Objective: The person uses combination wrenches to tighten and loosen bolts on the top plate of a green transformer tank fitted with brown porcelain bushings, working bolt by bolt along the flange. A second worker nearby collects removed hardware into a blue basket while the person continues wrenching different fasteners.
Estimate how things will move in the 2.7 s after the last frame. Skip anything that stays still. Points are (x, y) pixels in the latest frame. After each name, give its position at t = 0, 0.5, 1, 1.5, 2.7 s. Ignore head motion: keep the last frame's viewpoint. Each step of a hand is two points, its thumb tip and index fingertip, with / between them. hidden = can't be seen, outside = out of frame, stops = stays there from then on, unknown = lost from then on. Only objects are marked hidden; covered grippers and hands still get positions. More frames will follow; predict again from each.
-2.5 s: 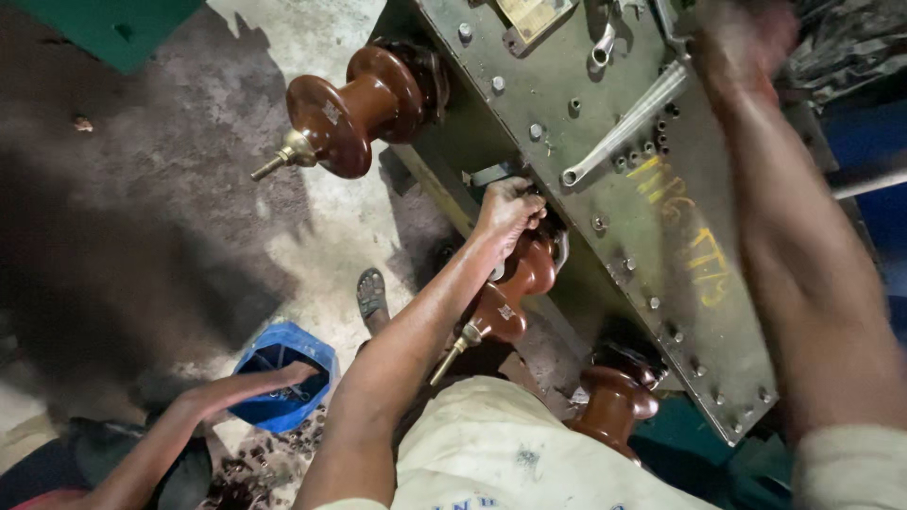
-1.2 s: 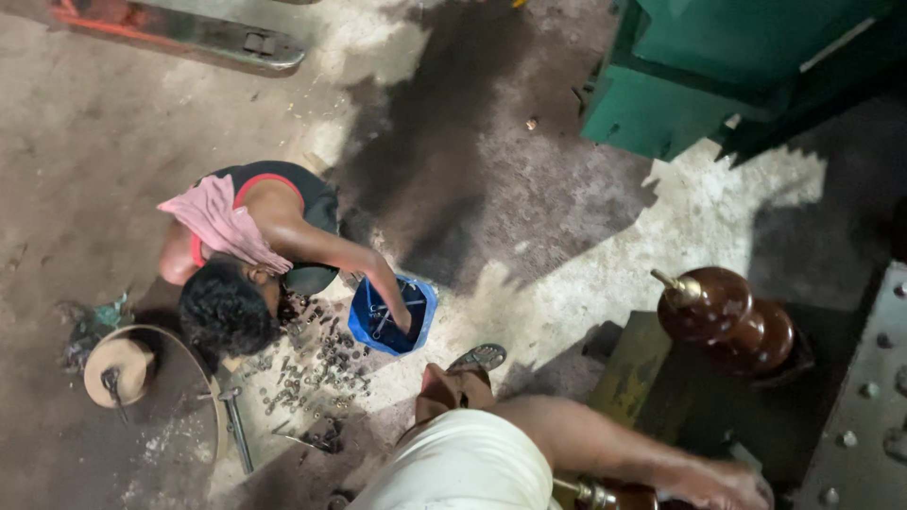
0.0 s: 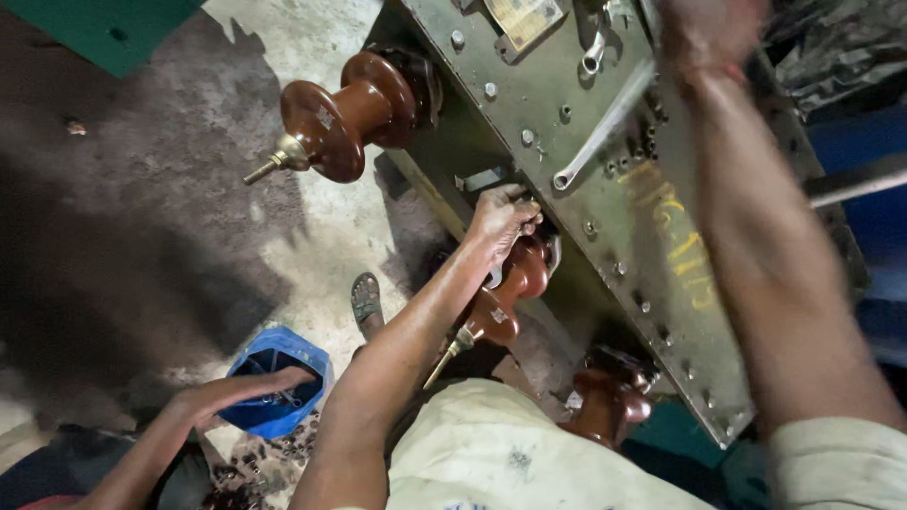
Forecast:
long silver ring wrench: (618, 111) (657, 216) (509, 265) (646, 124) hidden
right hand: (676, 39)/(700, 51) (681, 225)/(704, 219) (456, 325)/(467, 314) (679, 59)/(714, 58) unknown

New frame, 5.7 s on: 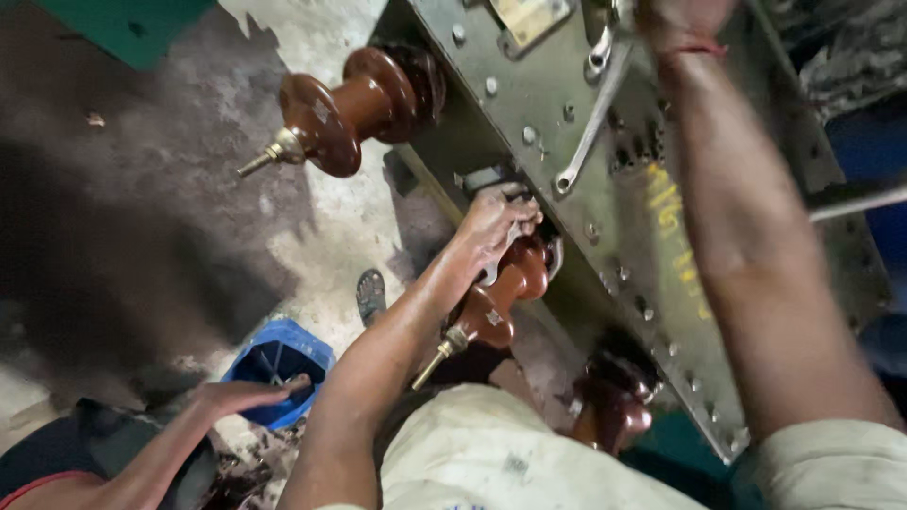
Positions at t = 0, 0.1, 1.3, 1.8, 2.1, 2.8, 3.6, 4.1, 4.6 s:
long silver ring wrench: hidden hidden (667, 198) (624, 225) (580, 250) (626, 214) (651, 182) stops
steel hex bolt: hidden hidden (567, 180) (557, 172) (561, 168) stops
left hand: (536, 207)/(537, 197) (536, 209)/(539, 199) (539, 199)/(533, 189) (560, 168)/(533, 187) (562, 167)/(545, 187) (558, 166)/(531, 188) stops

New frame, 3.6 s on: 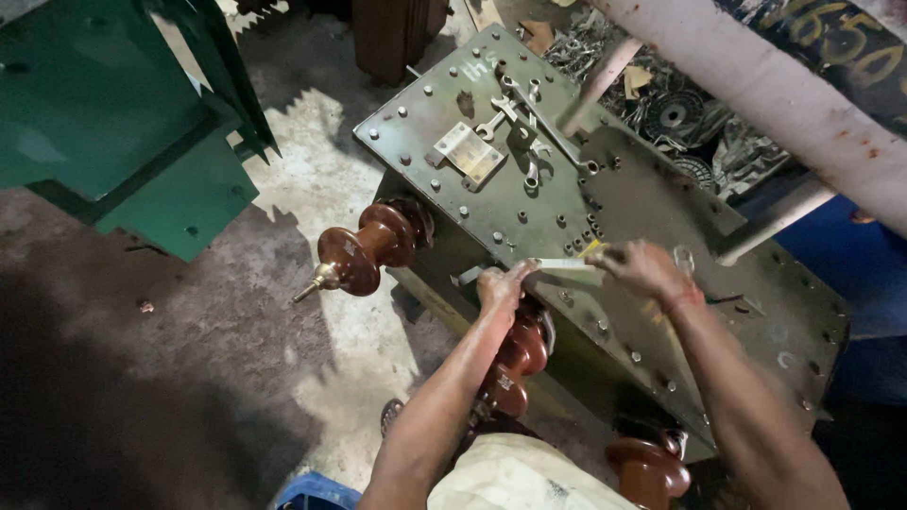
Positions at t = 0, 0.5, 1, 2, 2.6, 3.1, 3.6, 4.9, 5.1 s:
long silver ring wrench: (607, 262) (601, 258) (605, 262) (588, 313) (595, 298) (589, 315) (573, 332) (594, 257) (606, 259)
right hand: (594, 273)/(602, 273) (598, 268)/(607, 268) (599, 271)/(610, 262) (582, 319)/(586, 318) (585, 302)/(599, 301) (569, 322)/(585, 321) (576, 330)/(584, 332) (587, 262)/(602, 263) (606, 259)/(622, 250)

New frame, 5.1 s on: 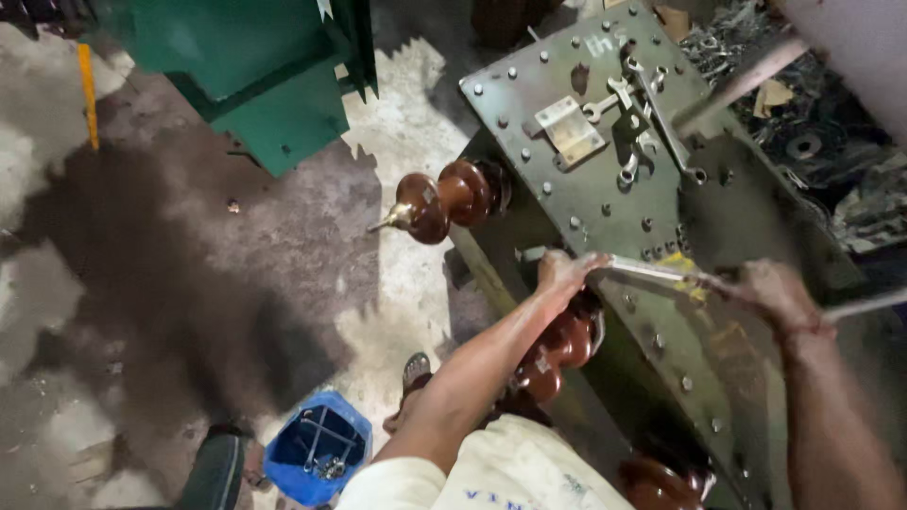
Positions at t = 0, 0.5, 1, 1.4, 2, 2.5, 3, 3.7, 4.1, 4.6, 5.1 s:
long silver ring wrench: (687, 279) (675, 334) (678, 296) (646, 353) (615, 360) (664, 330) (682, 308) (656, 345) (667, 314) (669, 326) (671, 304)
left hand: (606, 258)/(581, 277) (608, 256)/(587, 280) (606, 254)/(576, 278) (594, 261)/(571, 291) (589, 268)/(571, 294) (594, 266)/(568, 294) (591, 276)/(563, 303) (585, 266)/(560, 294) (591, 260)/(562, 288) (586, 263)/(562, 291) (599, 255)/(569, 278)
right hand: (688, 279)/(709, 275) (677, 358)/(706, 366) (695, 310)/(721, 315) (651, 381)/(671, 393) (629, 391)/(648, 409) (650, 346)/(684, 367) (684, 335)/(717, 337) (655, 371)/(684, 379) (666, 328)/(695, 327) (668, 351)/(696, 354) (658, 345)/(690, 358)

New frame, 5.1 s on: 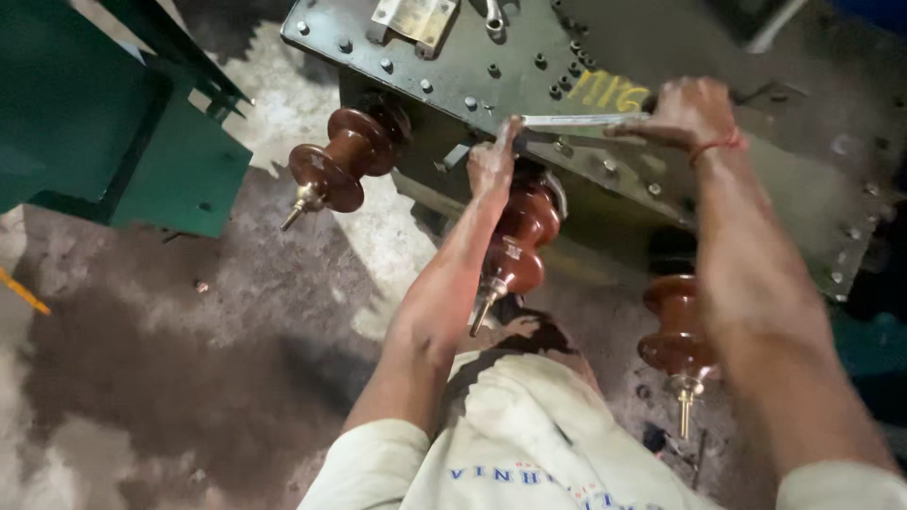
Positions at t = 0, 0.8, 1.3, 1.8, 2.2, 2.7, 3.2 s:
long silver ring wrench: (609, 120) (604, 123) (572, 180) (622, 169) (666, 166) (639, 139) (659, 132)
short open-end wrench: hidden hidden hidden (482, 213) (577, 224) (579, 227) (582, 228)
left hand: (517, 116)/(507, 157) (511, 133)/(505, 174) (504, 109)/(505, 151) (498, 216)/(491, 214) (579, 203)/(557, 183) (563, 183)/(563, 164) (566, 183)/(562, 166)
right hand: (617, 166)/(654, 161) (603, 138)/(647, 125) (588, 209)/(616, 222) (629, 197)/(621, 198) (670, 173)/(661, 189) (628, 137)/(639, 153) (618, 134)/(636, 136)

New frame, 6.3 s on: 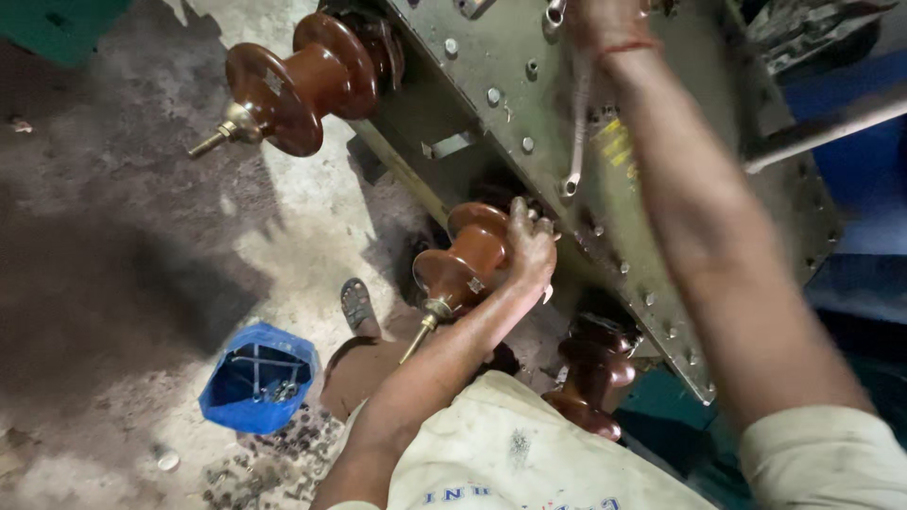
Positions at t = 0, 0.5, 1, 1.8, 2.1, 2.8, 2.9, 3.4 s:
long silver ring wrench: hidden (568, 297) (544, 264) (494, 197) (540, 220) (611, 257) (604, 254) (607, 237)
short open-end wrench: (544, 266) (558, 254) (551, 260) (556, 294) (551, 263) (541, 258) (534, 259) (534, 254)
steel hex bolt: hidden (580, 187) (578, 187) (573, 187) (566, 181) (554, 172) (551, 169) (540, 169)
left hand: (548, 222)/(538, 202) (559, 222)/(554, 208) (554, 218)/(549, 195) (557, 223)/(550, 204) (554, 218)/(546, 199) (536, 210)/(528, 184) (530, 202)/(527, 181) (529, 208)/(518, 181)

